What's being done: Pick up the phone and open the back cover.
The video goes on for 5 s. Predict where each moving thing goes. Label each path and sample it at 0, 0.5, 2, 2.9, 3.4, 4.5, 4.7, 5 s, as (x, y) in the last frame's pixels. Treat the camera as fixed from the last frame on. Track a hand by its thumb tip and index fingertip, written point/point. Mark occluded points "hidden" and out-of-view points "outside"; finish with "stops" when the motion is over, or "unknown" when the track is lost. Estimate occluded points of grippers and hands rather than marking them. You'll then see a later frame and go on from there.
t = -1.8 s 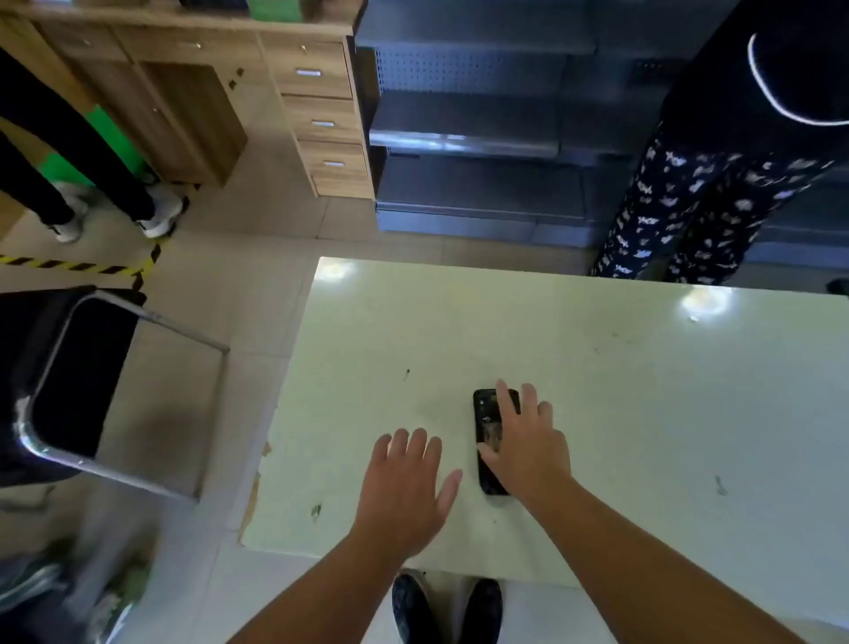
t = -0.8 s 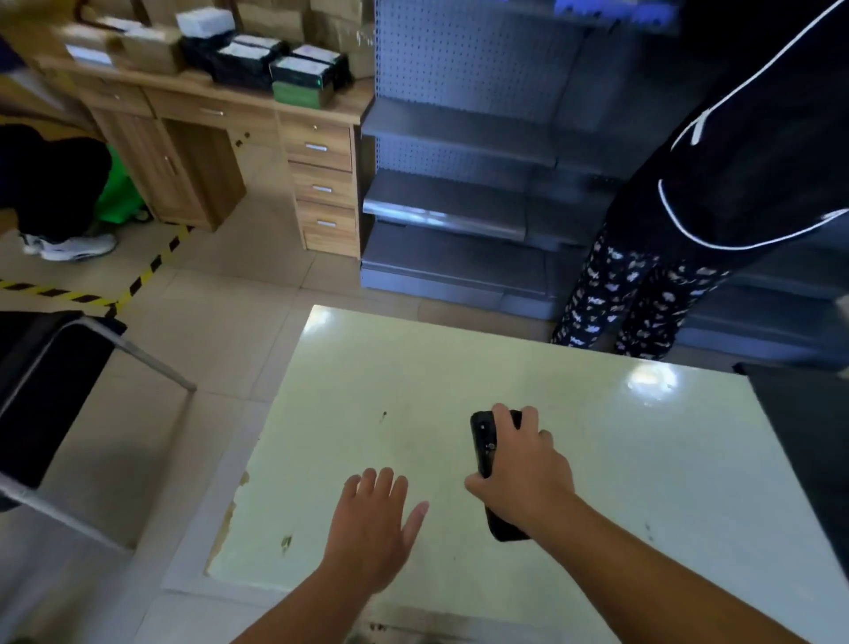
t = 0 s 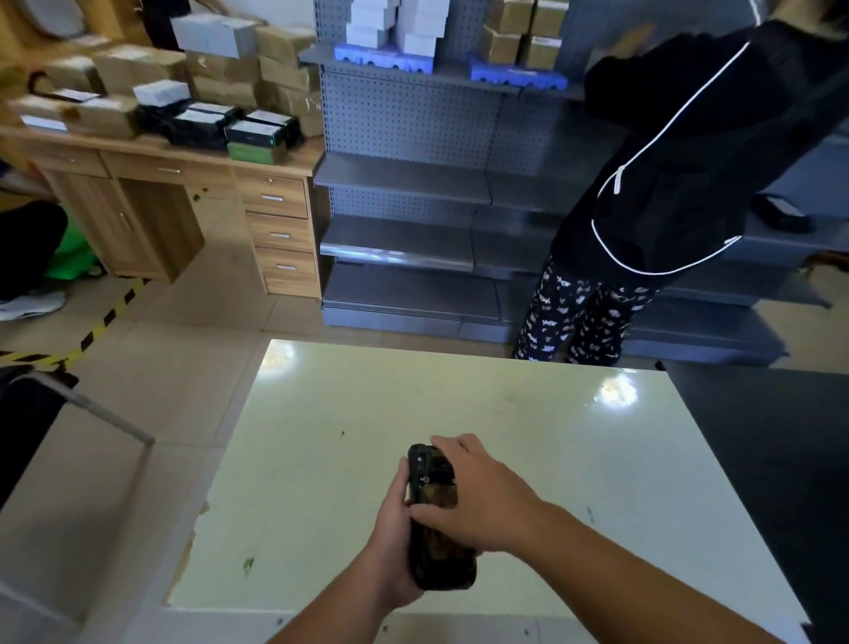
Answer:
black rugged phone: (439, 518) (430, 532) (421, 527) (405, 514) (404, 510) (397, 494) (395, 496) (406, 501)
mottled brown phone back cover: (442, 523) (430, 537) (422, 536) (407, 518) (408, 520) (405, 494) (413, 496) (419, 499)
left hand: (413, 456)/(468, 485) (416, 455)/(477, 498) (392, 459)/(452, 485) (375, 451)/(440, 482) (373, 450)/(432, 462) (368, 437)/(427, 458) (367, 443)/(427, 459) (381, 445)/(436, 464)
right hand: (409, 504)/(428, 439) (453, 481)/(438, 465) (397, 472)/(397, 443) (431, 456)/(414, 427) (400, 477)/(380, 484) (377, 501)/(404, 451) (387, 505)/(414, 459) (394, 511)/(414, 460)

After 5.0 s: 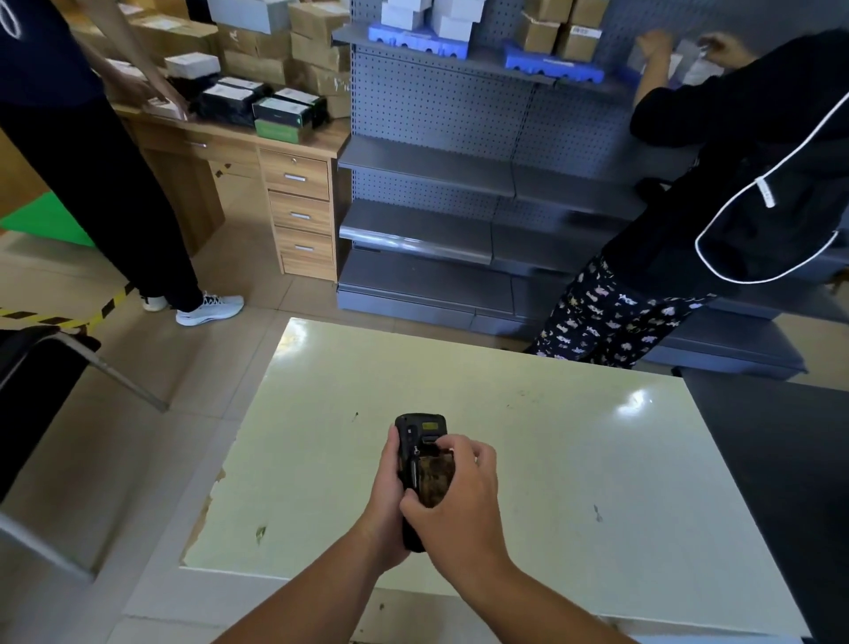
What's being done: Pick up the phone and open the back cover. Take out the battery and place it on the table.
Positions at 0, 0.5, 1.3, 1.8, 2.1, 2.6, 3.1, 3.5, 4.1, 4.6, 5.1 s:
black rugged phone: (422, 482) (412, 483) (394, 488) (389, 483) (398, 487) (403, 485) (406, 489) (410, 484) (401, 484) (399, 485) (400, 477)
mottled brown phone back cover: (435, 481) (448, 403) (465, 478) (468, 472) stops
black labeled phone battery: hidden (416, 492) (395, 497) (392, 494) (400, 495) (401, 494) (409, 492) (420, 480) (467, 484) (476, 486) (551, 476)
left hand: (399, 426)/(452, 449) (384, 429)/(439, 448) (361, 442)/(416, 455) (361, 434)/(414, 455) (370, 434)/(423, 460) (372, 432)/(429, 461) (374, 439)/(431, 462) (391, 433)/(437, 468) (404, 452)/(389, 458) (423, 486)/(375, 464) (427, 509)/(405, 486)
right hand: (410, 491)/(432, 443) (424, 407)/(450, 362) (457, 482)/(473, 460) (387, 509)/(376, 457) (400, 523)/(392, 474) (409, 515)/(405, 470) (400, 474)/(421, 501) (409, 486)/(420, 458) (456, 486)/(466, 465) (466, 489)/(476, 466) (547, 483)/(558, 461)

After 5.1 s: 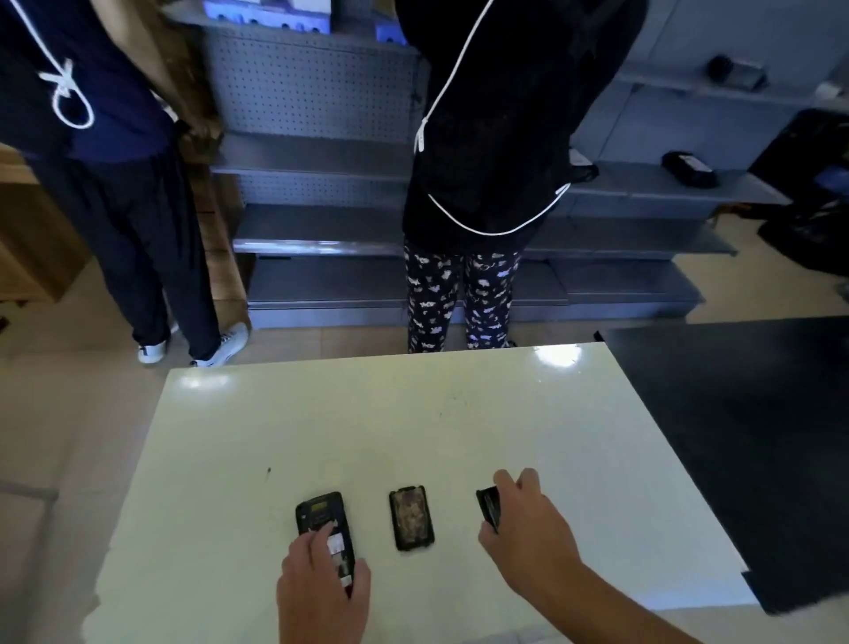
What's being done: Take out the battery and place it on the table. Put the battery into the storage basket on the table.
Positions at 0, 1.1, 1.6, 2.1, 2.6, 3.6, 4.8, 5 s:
black labeled phone battery: (490, 506) hidden outside outside outside outside outside outside
left hand: (361, 574)/(335, 548) outside/(824, 464) outside outside outside outside outside outside
right hand: (486, 516)/(495, 485) outside outside outside outside outside outside outside

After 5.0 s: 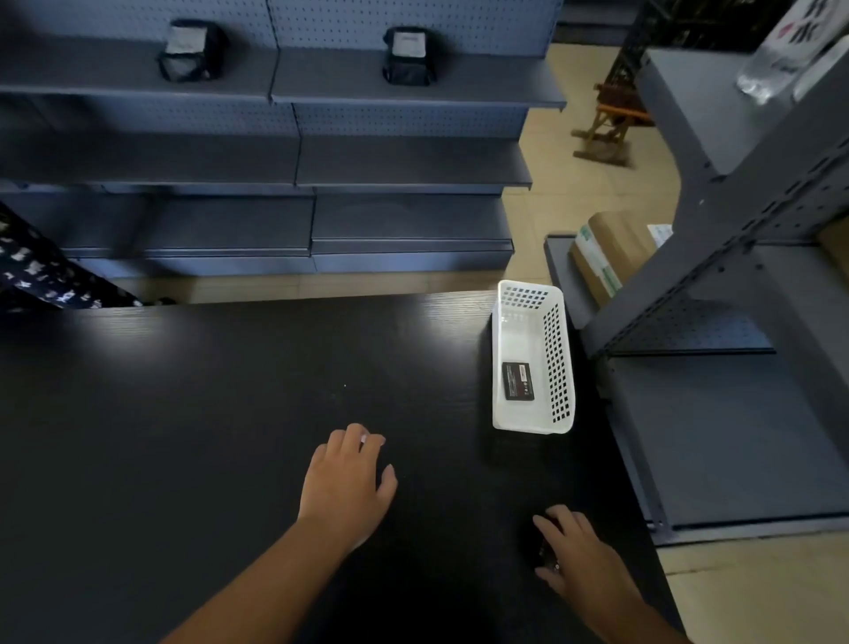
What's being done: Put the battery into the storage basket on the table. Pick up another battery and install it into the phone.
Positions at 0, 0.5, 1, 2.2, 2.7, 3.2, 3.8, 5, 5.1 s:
black labeled phone battery: (547, 551) (481, 534) (219, 595) outside outside outside outside outside outside
left hand: (394, 460)/(385, 430) (329, 505)/(318, 467) outside/(56, 633) outside outside outside outside outside outside
right hand: (529, 561)/(526, 502) (468, 564)/(444, 493) (189, 643)/(151, 577) outside outside outside outside outside outside

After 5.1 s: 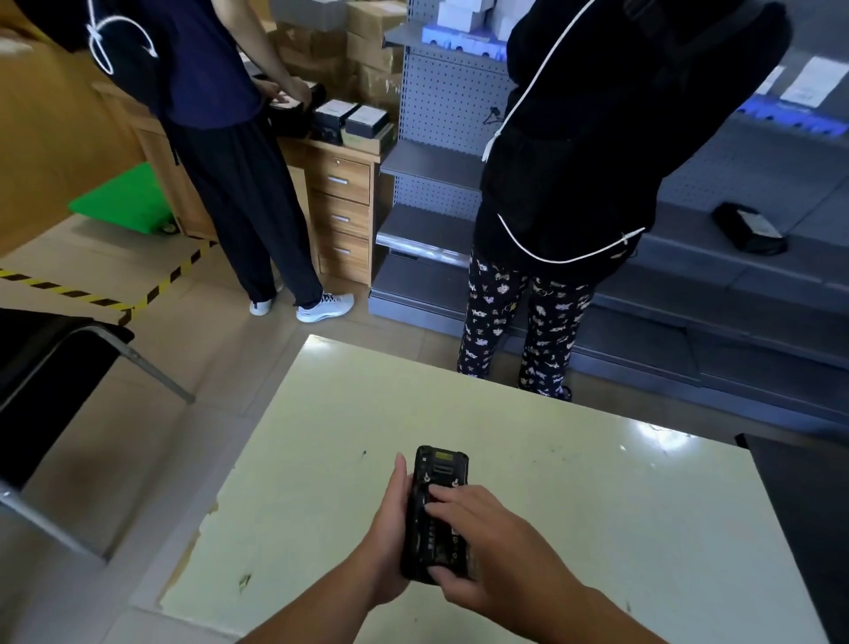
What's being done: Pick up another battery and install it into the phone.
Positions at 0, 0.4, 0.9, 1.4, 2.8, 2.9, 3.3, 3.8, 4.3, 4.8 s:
black rugged phone: (435, 515) (427, 511) (426, 502) (423, 512) (443, 489) (445, 489) (445, 502) (446, 503) (453, 509) (453, 522)
mottled brown phone back cover: (476, 554) (476, 554) (476, 554) (476, 554) (449, 488) (448, 499) (448, 511) (447, 518) (452, 519) (452, 532)
black labeled phone battery: (442, 534) (425, 530) (427, 512) (424, 522) hidden hidden hidden hidden hidden hidden
left hand: (403, 457)/(461, 481) (387, 450)/(450, 475) (387, 446)/(454, 481) (396, 454)/(450, 488) (412, 427)/(465, 454) (413, 428)/(464, 453) (416, 437)/(473, 462) (453, 462)/(465, 463) (441, 468)/(465, 480) (442, 489)/(463, 504)
right hand: (435, 572)/(423, 509) (415, 577)/(412, 528) (425, 530)/(412, 495) (491, 478)/(490, 452) (453, 468)/(453, 450) (451, 476)/(451, 457) (452, 496)/(455, 471) (454, 486)/(445, 472) (473, 471)/(452, 496) (479, 495)/(460, 510)

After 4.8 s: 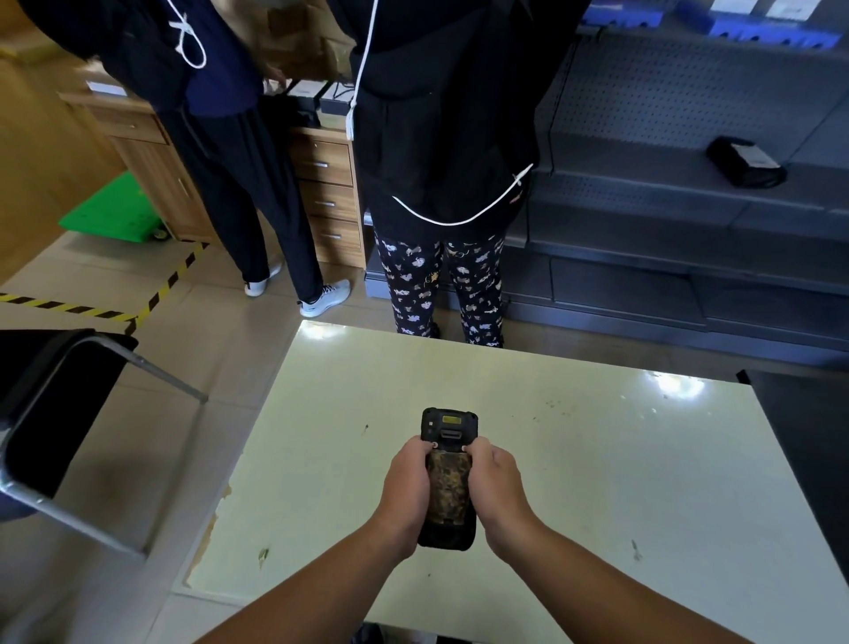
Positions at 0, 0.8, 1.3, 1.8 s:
black rugged phone: (448, 478) (403, 490) (407, 492) (402, 499)
mottled brown phone back cover: (448, 487) (406, 489) (407, 493) (406, 499)
left hand: (434, 448)/(458, 461) (448, 485)/(394, 451) (429, 498)/(388, 445) (426, 505)/(380, 463)
right hand: (471, 450)/(454, 466) (513, 440)/(502, 448) (553, 508)/(538, 505) (541, 515)/(525, 511)

